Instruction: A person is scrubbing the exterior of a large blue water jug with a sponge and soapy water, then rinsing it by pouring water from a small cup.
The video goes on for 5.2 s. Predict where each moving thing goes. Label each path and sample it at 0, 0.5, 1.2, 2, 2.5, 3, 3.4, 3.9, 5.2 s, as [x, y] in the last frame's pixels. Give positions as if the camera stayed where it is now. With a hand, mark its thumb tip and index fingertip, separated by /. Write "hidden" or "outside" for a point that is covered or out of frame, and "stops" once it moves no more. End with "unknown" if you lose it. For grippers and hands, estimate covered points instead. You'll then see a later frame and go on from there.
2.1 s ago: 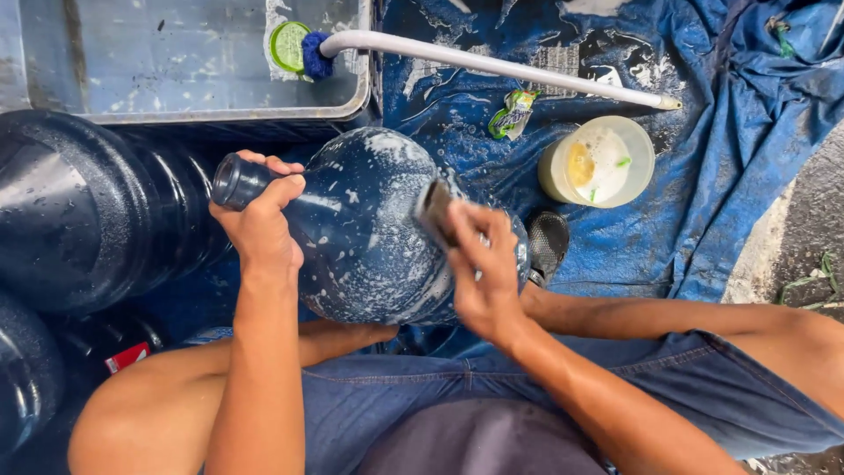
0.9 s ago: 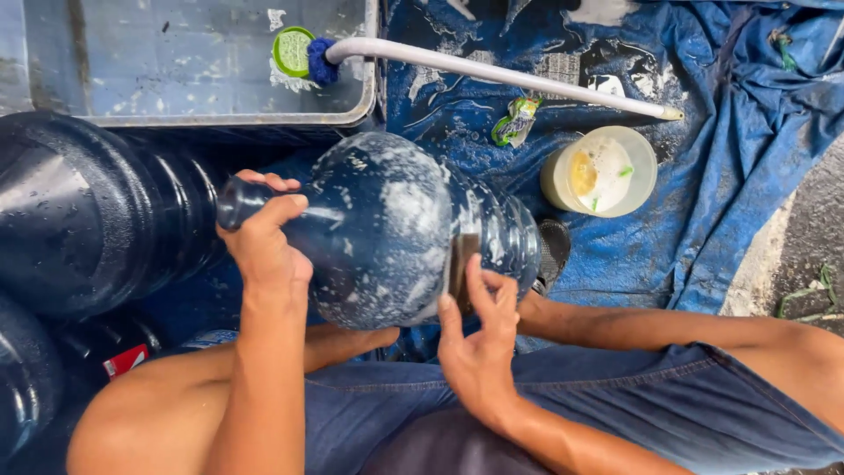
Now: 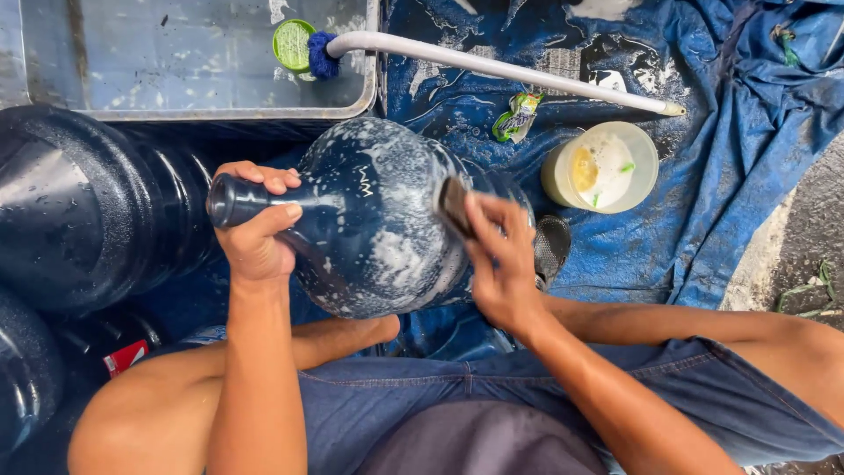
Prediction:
soapy blue water jug: [385, 219] [396, 228] [401, 229] [389, 220] [388, 227] [390, 236] [388, 234] [394, 234] [377, 255]
small brown scrub brush: [454, 207] [487, 192] [476, 183] [475, 201] [459, 194] [463, 185] [482, 212] [471, 185] [450, 238]
left hand: [306, 212]/[254, 185] [315, 233]/[281, 189] [337, 223]/[287, 193] [299, 206]/[254, 179] [308, 215]/[265, 184] [315, 226]/[276, 199] [304, 217]/[262, 187] [294, 218]/[253, 182] [268, 197]/[235, 178]
right hand: [465, 237]/[460, 199] [496, 219]/[497, 182] [480, 205]/[486, 181] [478, 227]/[483, 193] [467, 222]/[467, 181] [470, 203]/[470, 179] [481, 243]/[489, 211] [476, 216]/[478, 180] [476, 260]/[456, 231]

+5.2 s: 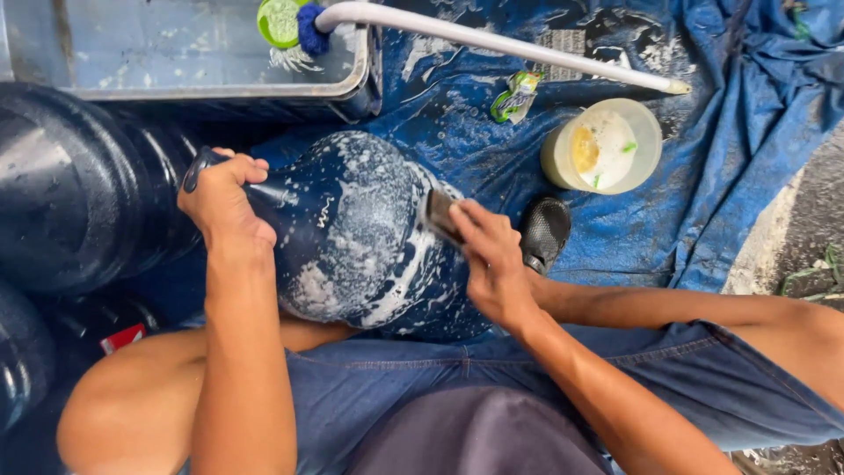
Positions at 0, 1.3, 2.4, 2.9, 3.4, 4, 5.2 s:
soapy blue water jug: [369, 235] [380, 226] [379, 224] [383, 218] [380, 217] [384, 219] [394, 225]
small brown scrub brush: [443, 216] [456, 173] [433, 258] [477, 231] [431, 218] [476, 186] [467, 173]
left hand: [256, 174]/[222, 154] [263, 174]/[222, 170] [250, 167]/[208, 174] [247, 167]/[213, 177] [256, 162]/[210, 168] [258, 164]/[212, 164] [299, 166]/[249, 155]
right hand: [470, 239]/[449, 208] [454, 188]/[464, 181] [462, 272]/[432, 251] [493, 256]/[480, 226] [460, 244]/[437, 216] [491, 213]/[483, 175] [470, 192]/[471, 180]

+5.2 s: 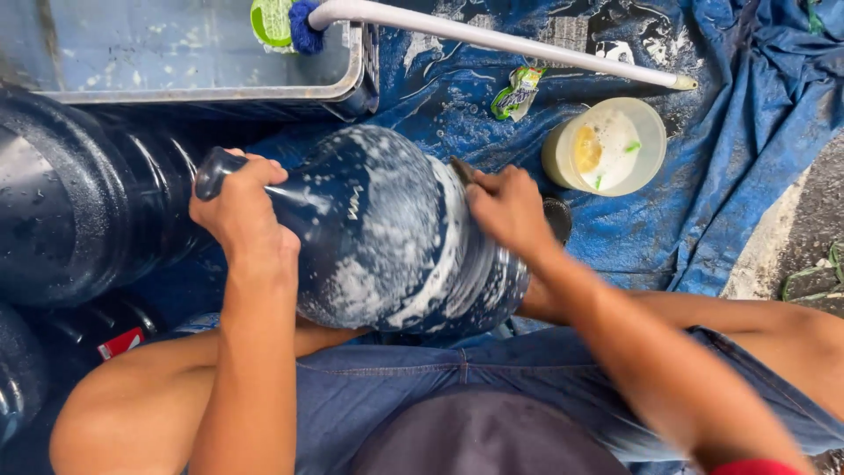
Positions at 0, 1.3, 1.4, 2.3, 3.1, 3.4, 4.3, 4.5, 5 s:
soapy blue water jug: [389, 231] [389, 210] [384, 219] [378, 210] [379, 196] [382, 194] [399, 187] [384, 186] [390, 197]
small brown scrub brush: [466, 175] [473, 243] [472, 179] [483, 179] [473, 182] [481, 180] [587, 147] [522, 158] [469, 134]
left hand: [290, 171]/[237, 159] [260, 203]/[222, 191] [272, 207]/[229, 192] [257, 186]/[219, 170] [251, 155]/[217, 154] [245, 152]/[211, 154] [291, 196]/[243, 177] [265, 189]/[220, 180] [297, 190]/[251, 174]
right hand: [469, 195]/[470, 182] [457, 270]/[472, 229] [471, 206]/[474, 169] [506, 202]/[485, 167] [494, 223]/[471, 193] [507, 209]/[486, 174] [590, 163]/[602, 160] [537, 182]/[528, 140] [479, 154]/[472, 126]

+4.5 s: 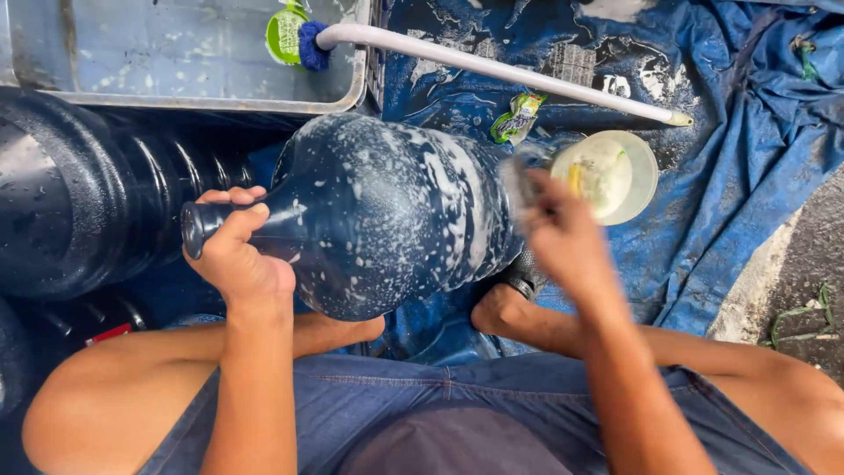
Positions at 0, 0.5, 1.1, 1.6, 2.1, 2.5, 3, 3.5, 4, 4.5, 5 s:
small brown scrub brush: [521, 191] [471, 164] [451, 215] [479, 223] [472, 214] [455, 223] [439, 278] [454, 228] [476, 231] [465, 217] [454, 268]
left hand: [266, 213]/[223, 203] [297, 215]/[253, 199] [269, 203]/[230, 185] [263, 203]/[224, 183] [270, 200]/[231, 180] [270, 197]/[233, 177] [256, 198]/[229, 183] [279, 207]/[240, 191] [264, 194]/[231, 184] [264, 192]/[232, 180] [244, 188]/[209, 185]
right hand: [535, 217]/[529, 174] [479, 184]/[474, 155] [475, 244]/[455, 210] [499, 244]/[484, 218] [488, 243]/[477, 208] [471, 252]/[455, 214] [424, 321]/[449, 265] [440, 259]/[453, 212] [488, 254]/[482, 223] [475, 245]/[473, 216] [474, 281]/[451, 262]

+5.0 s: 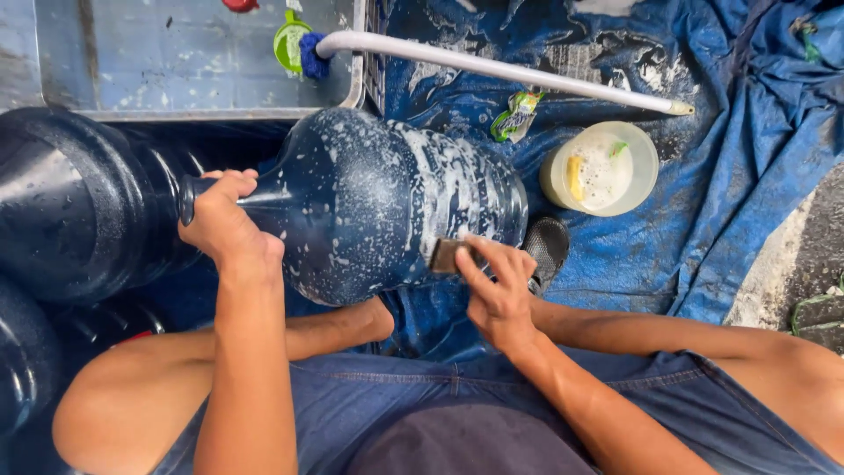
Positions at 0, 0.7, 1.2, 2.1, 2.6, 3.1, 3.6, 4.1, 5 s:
soapy blue water jug: [380, 207] [387, 200] [380, 202] [387, 206] [389, 215] [389, 214] [393, 221] stops
small brown scrub brush: [452, 256] [436, 274] [483, 208] [475, 209] [425, 219] [420, 280] [425, 207] [419, 239] [450, 256]
left hand: [249, 184]/[216, 182] [250, 175]/[218, 181] [252, 188]/[220, 190] [265, 194]/[238, 196] [298, 195]/[262, 187] [312, 191]/[278, 177] [329, 195]/[299, 176] [321, 192]/[289, 174] [309, 182]/[277, 170]
right hand: [472, 269]/[449, 250] [464, 288]/[438, 276] [478, 258]/[464, 234] [463, 244]/[485, 200] [466, 255]/[429, 219] [458, 298]/[424, 272] [454, 228]/[429, 198] [445, 253]/[427, 238] [473, 268]/[451, 251]

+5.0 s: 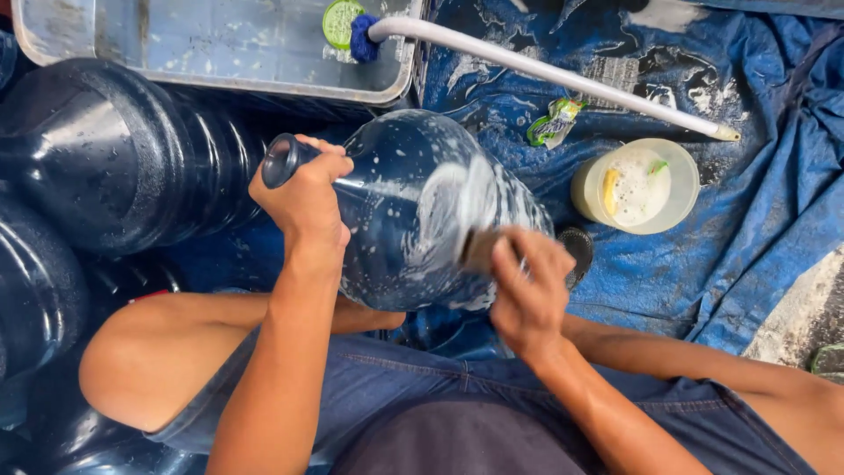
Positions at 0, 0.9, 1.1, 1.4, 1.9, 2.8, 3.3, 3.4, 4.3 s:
soapy blue water jug: [426, 210] [426, 208] [429, 208] [433, 217] [422, 228] [414, 221] [414, 220] [413, 221] [411, 200]
small brown scrub brush: [483, 251] [434, 225] [446, 271] [399, 290] [493, 213] [447, 230] [410, 304] [456, 277] [577, 160]
left hand: [348, 164]/[319, 149] [368, 174]/[343, 149] [362, 174]/[336, 149] [363, 162]/[345, 149] [358, 171]/[338, 150] [339, 159]/[319, 141] [334, 162]/[312, 143] [329, 164]/[308, 146] [286, 185]/[251, 167]
right hand: [505, 265]/[484, 245] [477, 260]/[443, 219] [478, 303]/[449, 264] [443, 327]/[407, 284] [513, 239]/[503, 211] [473, 247]/[453, 223] [437, 328]/[416, 314] [476, 291]/[455, 271] [582, 182]/[597, 149]

